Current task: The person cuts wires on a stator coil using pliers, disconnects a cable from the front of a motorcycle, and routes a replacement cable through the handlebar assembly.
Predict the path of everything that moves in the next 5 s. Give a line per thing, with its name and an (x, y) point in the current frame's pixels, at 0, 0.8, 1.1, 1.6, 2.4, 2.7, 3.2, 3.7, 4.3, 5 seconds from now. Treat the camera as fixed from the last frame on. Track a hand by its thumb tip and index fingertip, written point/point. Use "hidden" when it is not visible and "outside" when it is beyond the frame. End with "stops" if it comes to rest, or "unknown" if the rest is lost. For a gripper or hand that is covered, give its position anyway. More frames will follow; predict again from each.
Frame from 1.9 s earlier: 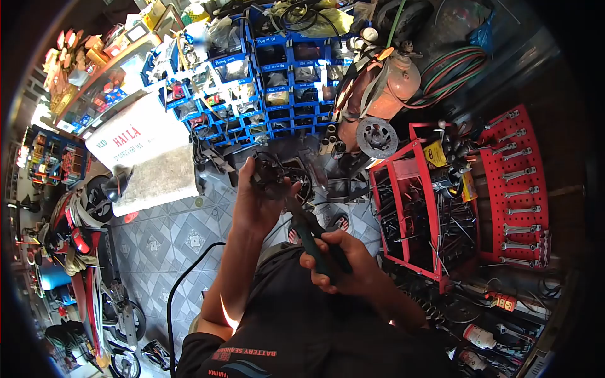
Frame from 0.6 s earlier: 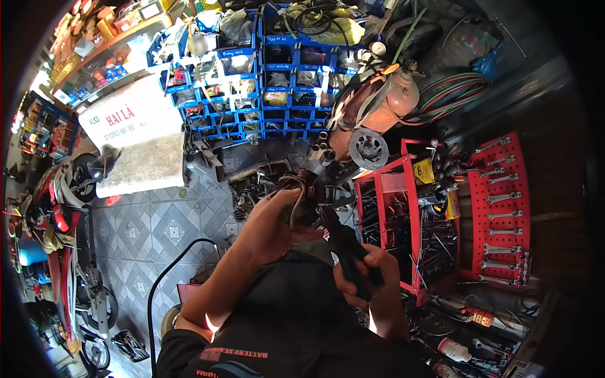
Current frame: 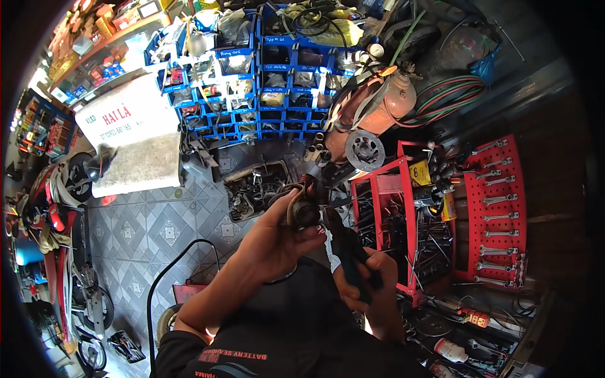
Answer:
green-handled pliers: (346, 248) (344, 253) (344, 250) (342, 262) (338, 259) (332, 261) (325, 266) (314, 285) (369, 174) (414, 205)
stator coil with wires: (302, 205) (285, 201) (283, 194) (274, 202) (285, 209) (291, 199) (269, 187) (240, 182) (247, 193) (149, 169)
left hand: (286, 193)/(308, 197) (285, 194)/(293, 184) (287, 200)/(275, 176) (297, 215)/(283, 183) (294, 225)/(300, 198) (303, 208)/(295, 183) (278, 190)/(272, 175) (251, 183)/(249, 173) (246, 185)/(247, 178) (151, 159)/(155, 153)
right hand: (376, 257)/(366, 278) (371, 262)/(363, 282) (371, 261)/(361, 281) (377, 280)/(357, 291) (367, 272)/(356, 283) (348, 278)/(343, 289) (338, 278)/(334, 284) (331, 287)/(329, 286) (371, 195)/(366, 203) (420, 221)/(415, 230)

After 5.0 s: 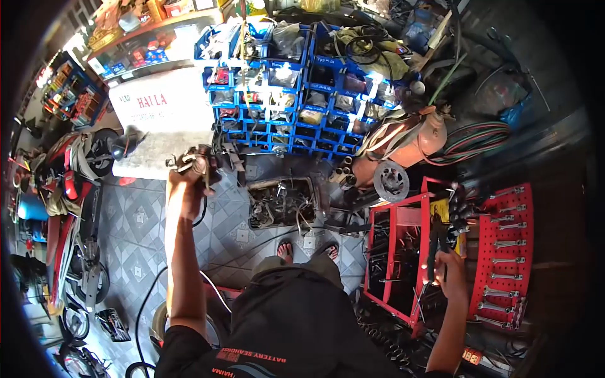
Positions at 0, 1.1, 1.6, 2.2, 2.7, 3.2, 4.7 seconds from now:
green-handled pliers: (437, 241) (377, 188) (386, 196) (403, 190) (403, 197) (376, 223) (481, 191)
stator coil with wires: (199, 165) (300, 228) (294, 238) (277, 245) (259, 195) (243, 173) (264, 190)
left hand: (204, 157)/(206, 151) (311, 229)/(310, 215) (294, 233)/(302, 225) (277, 243)/(286, 231) (260, 185)/(264, 180) (241, 169)/(240, 164) (270, 199)/(266, 192)
right hand: (440, 256)/(434, 263) (365, 208)/(361, 213) (381, 206)/(376, 206) (399, 192)/(394, 192) (396, 202)/(391, 202) (372, 238)/(372, 246) (469, 202)/(464, 200)

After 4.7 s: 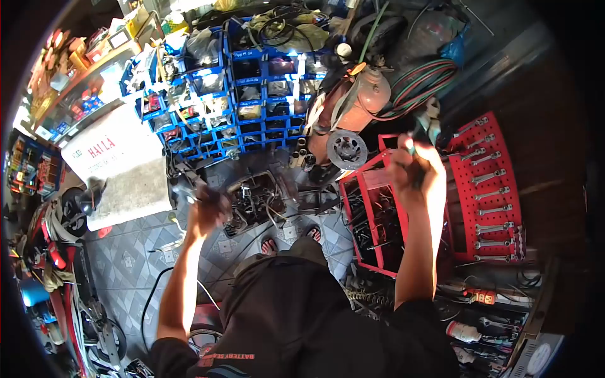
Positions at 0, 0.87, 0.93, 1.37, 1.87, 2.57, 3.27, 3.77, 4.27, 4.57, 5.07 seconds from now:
green-handled pliers: (424, 132) (452, 149) (449, 160) (465, 160) (458, 168) (471, 175) (492, 196) (472, 208) (472, 195) (489, 190) (506, 216)
stator coil with wires: (208, 200) (215, 220) (195, 204) (221, 233) (204, 263) (193, 201) (177, 194) (179, 211) (185, 234) (217, 244) (224, 223)
left hand: (215, 207)/(212, 201) (216, 214)/(212, 218) (193, 202)/(198, 203) (229, 241)/(226, 237) (203, 265)/(207, 255) (207, 224)/(204, 222) (188, 195)/(183, 191) (170, 209)/(179, 200) (193, 242)/(194, 229) (224, 252)/(224, 241) (225, 215)/(229, 215)
right hand: (414, 148)/(408, 148) (449, 158)/(447, 160) (449, 171)/(444, 170) (462, 163)/(461, 167) (459, 168)/(457, 169) (470, 174)/(472, 186) (490, 199)/(485, 196) (474, 207)/(471, 205) (474, 192)/(471, 193) (490, 189)/(487, 186) (511, 209)/(508, 203)

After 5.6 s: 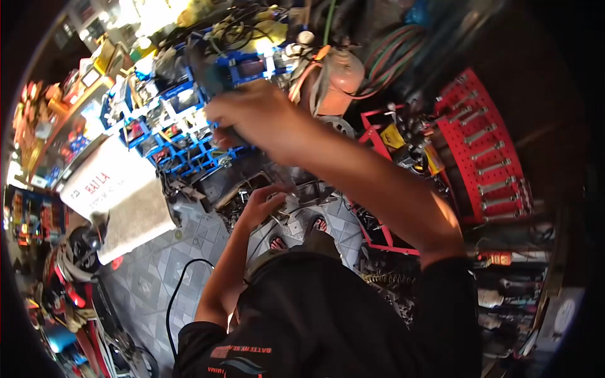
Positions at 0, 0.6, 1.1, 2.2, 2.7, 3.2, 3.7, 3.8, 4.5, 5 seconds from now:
green-handled pliers: (210, 83) (371, 127) (255, 228) (271, 214) (265, 206) (245, 204) (331, 227) (353, 236) hidden hidden
left hand: (269, 184)/(273, 187) (238, 123)/(245, 158) unknown
right hand: (221, 111)/(217, 119) (356, 150)/(353, 155) (260, 227)/(246, 232) (286, 220)/(268, 224) (273, 208)/(258, 208) (242, 202)/(240, 209) (324, 223)/(320, 229) (349, 231)/(346, 236) (361, 203)/(362, 204) (100, 366)/(88, 360)

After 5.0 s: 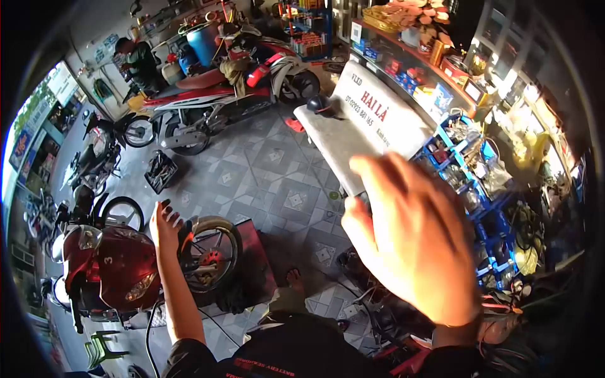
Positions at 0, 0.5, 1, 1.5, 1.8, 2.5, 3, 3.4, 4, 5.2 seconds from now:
short piece of wire: hidden hidden hidden hidden hidden hidden (86, 149) (91, 135) (92, 127) (97, 121)
left hand: (161, 201)/(171, 202) (141, 178)/(150, 178) (114, 155)/(118, 150) (124, 176)/(128, 176) (76, 196)/(78, 200) (50, 171)/(52, 173) (82, 149)/(84, 149) (89, 135)/(90, 137) (90, 127)/(91, 129) (94, 123)/(96, 124)
right hand: (362, 210)/(369, 191) (173, 101)/(166, 86) (186, 142)/(188, 158) (170, 110)/(167, 114) (166, 88)/(162, 92) (95, 128)/(95, 130) (89, 146)/(90, 149) (92, 132)/(93, 134) (93, 125)/(94, 126) (98, 118)/(99, 120)

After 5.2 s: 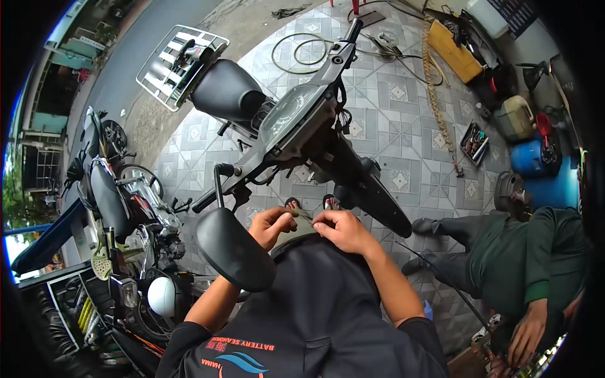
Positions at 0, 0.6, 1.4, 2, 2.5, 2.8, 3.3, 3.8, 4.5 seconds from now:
short piece of wire: (303, 215) (291, 189) (285, 183) (290, 179) (287, 179) (289, 182) (285, 187) (277, 187) (278, 184)
left hand: (289, 216)/(293, 219) (270, 185)/(278, 178) (268, 190)/(274, 180) (282, 187)/(285, 179) (281, 186)/(286, 180) (280, 188)/(285, 181) (278, 189)/(279, 185) (267, 189)/(271, 190) (266, 183)/(273, 187)
right hand: (318, 226)/(317, 225) (294, 189)/(293, 192) (290, 180)/(290, 185) (290, 179)/(293, 186) (292, 178)/(292, 187) (294, 178)/(291, 187) (292, 188)/(298, 189) (286, 186)/(290, 184) (288, 181)/(288, 183)

